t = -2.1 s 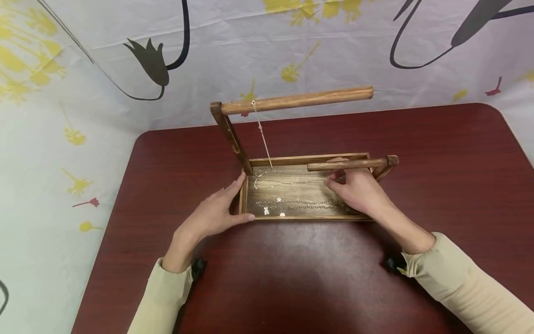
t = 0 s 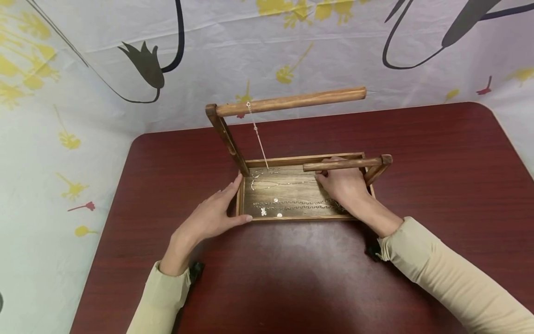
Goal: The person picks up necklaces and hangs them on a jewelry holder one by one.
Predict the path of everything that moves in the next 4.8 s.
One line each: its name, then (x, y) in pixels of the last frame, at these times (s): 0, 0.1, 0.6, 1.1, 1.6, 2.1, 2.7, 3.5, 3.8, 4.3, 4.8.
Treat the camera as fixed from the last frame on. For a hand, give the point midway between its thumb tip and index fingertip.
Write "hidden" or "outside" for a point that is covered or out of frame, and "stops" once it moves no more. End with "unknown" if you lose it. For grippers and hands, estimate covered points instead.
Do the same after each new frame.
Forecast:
right hand: (327, 176) (326, 176) (325, 174) (325, 173) (325, 173) (325, 173) (323, 172) (321, 171) (325, 177) (323, 176) (318, 182)

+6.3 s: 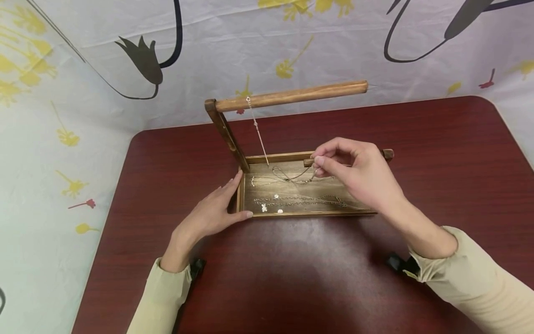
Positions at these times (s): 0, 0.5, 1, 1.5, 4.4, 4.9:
silver chain necklace with small charms: (295, 178) (303, 175) (307, 172) (319, 166) hidden hidden
right hand: (319, 161) (318, 150) (319, 140) (329, 129) unknown

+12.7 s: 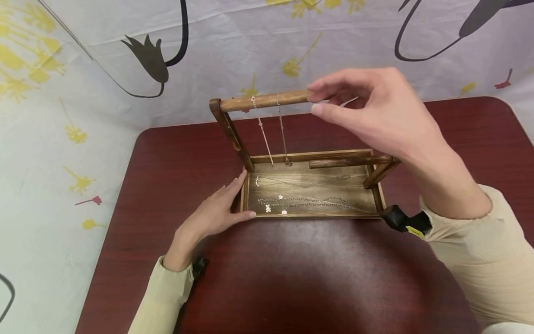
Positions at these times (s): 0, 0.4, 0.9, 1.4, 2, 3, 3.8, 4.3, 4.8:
right hand: (316, 100) (327, 109) (341, 120) (353, 132) (364, 150) (356, 182) (349, 185) (347, 181) (345, 178)

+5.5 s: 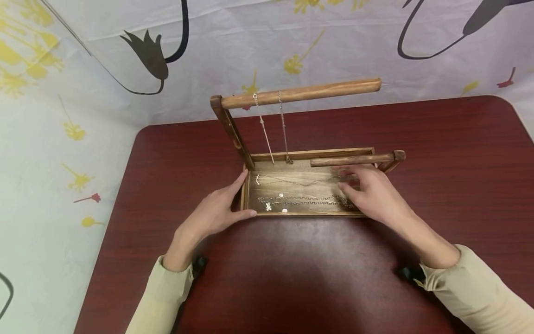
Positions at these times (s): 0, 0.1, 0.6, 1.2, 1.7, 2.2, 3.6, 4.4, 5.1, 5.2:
right hand: (341, 177) (340, 177) (337, 179) (344, 179) (344, 180) (340, 179) (330, 182) (327, 185) stops

